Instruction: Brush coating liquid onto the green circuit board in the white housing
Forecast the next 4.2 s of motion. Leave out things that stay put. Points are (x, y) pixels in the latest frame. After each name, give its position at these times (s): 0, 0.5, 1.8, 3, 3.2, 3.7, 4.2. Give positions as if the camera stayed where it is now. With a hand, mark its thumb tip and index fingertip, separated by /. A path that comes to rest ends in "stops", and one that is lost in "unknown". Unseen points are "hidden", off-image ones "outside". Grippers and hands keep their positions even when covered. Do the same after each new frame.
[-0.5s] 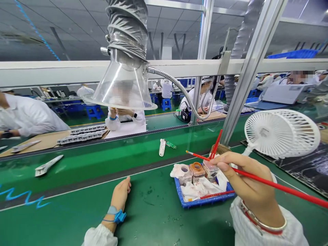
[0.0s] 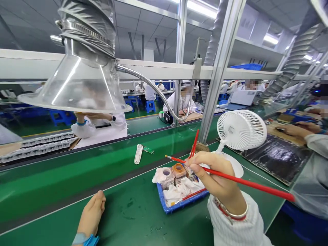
red brush with yellow bristles: (223, 176) (220, 158) (185, 195) (142, 204) stops
thin red brush: (195, 144) (195, 144) (195, 144) (213, 137) (222, 137) (247, 179) (254, 174)
left hand: (103, 189)/(103, 201) (109, 190)/(109, 187) (166, 210)/(168, 231) (137, 182)/(144, 200) stops
right hand: (194, 166)/(193, 169) (207, 153)/(198, 153) (194, 192)/(193, 194) (209, 136)/(212, 137) (219, 134)/(222, 136) (229, 176)/(233, 174) (228, 167)/(231, 166)

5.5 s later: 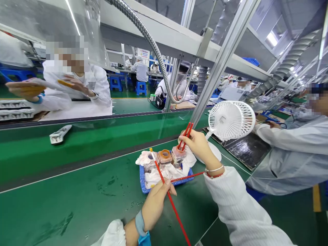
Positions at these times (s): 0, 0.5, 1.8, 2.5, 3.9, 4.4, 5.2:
thin red brush: (184, 137) (188, 139) (189, 146) (192, 147) (220, 139) (223, 139) (194, 143)
thin red brush: (187, 139) (191, 140) (186, 140) (191, 145) (220, 133) (223, 133) (192, 139)
left hand: (169, 177)/(175, 195) (171, 176)/(178, 190) (174, 178)/(179, 185) stops
right hand: (181, 136)/(181, 138) (185, 138)/(184, 139) (185, 140)/(183, 141) (191, 143)/(187, 146) (224, 123)/(229, 127) (225, 124)/(233, 127) (188, 137)/(193, 139)

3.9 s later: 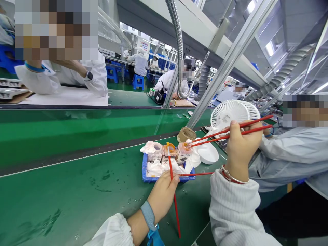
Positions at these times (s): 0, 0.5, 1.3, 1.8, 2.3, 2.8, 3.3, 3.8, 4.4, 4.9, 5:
red brush with yellow bristles: (173, 188) (173, 188) (173, 188) (173, 184) (167, 178) (143, 174) (152, 173) (232, 148) (173, 134) (172, 130) (182, 133)
thin red brush: (231, 136) (235, 136) (202, 139) (203, 138) (201, 139) (204, 139) (219, 134) stops
thin red brush: (231, 130) (235, 130) (200, 135) (199, 134) (197, 135) (200, 134) (215, 133) stops
left hand: (179, 174)/(184, 182) (179, 173)/(183, 182) (179, 174)/(183, 182) (181, 175)/(184, 183) (176, 166)/(184, 176) (148, 155)/(161, 161) (143, 144)/(160, 149) (148, 152)/(139, 167) (156, 164)/(151, 175) (148, 156)/(144, 168) (141, 152)/(140, 165)
right hand: (234, 121)/(238, 125) (236, 121)/(244, 125) (193, 133)/(198, 136) (192, 135)/(195, 137) (188, 136)/(191, 137) (189, 136)/(191, 134) (186, 180)/(203, 169) (246, 145)/(231, 149) (175, 121)/(177, 132) (172, 121)/(173, 131) (183, 126)/(181, 135)

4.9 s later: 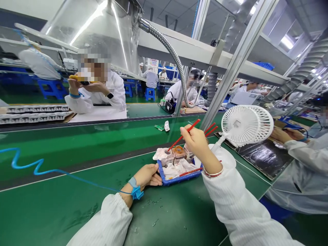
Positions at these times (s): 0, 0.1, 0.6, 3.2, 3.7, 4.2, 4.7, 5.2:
white housing with green circuit board: (167, 126) (167, 126) (167, 126) (124, 127) (124, 217) hidden outside outside
red brush with yellow bristles: (182, 137) (190, 140) (202, 162) hidden (215, 196) (218, 188) (223, 209) (216, 208)
left hand: (162, 161)/(160, 172) (157, 157)/(156, 170) (148, 155)/(148, 158) (125, 127)/(123, 125) (87, 210)/(98, 205) outside outside/(115, 235) (107, 243)/(123, 229)
right hand: (181, 129)/(183, 138) (191, 133)/(190, 141) (202, 162)/(198, 165) unknown

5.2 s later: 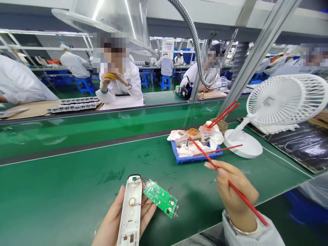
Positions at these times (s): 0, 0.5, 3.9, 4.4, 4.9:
white housing with green circuit board: (132, 210) (133, 210) (138, 130) (156, 113) (152, 110)
red brush with yellow bristles: (225, 179) (218, 175) (229, 136) hidden hidden
left hand: (131, 190)/(143, 185) (136, 187)/(146, 187) (138, 118)/(141, 120) (157, 106)/(155, 107) (139, 119)/(140, 126)
right hand: (216, 171)/(216, 178) (212, 171)/(214, 182) (242, 136)/(235, 139) unknown

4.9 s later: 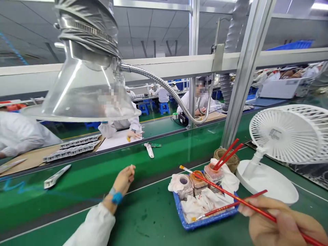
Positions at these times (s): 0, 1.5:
left hand: (135, 163)/(137, 171) (135, 227)/(138, 230)

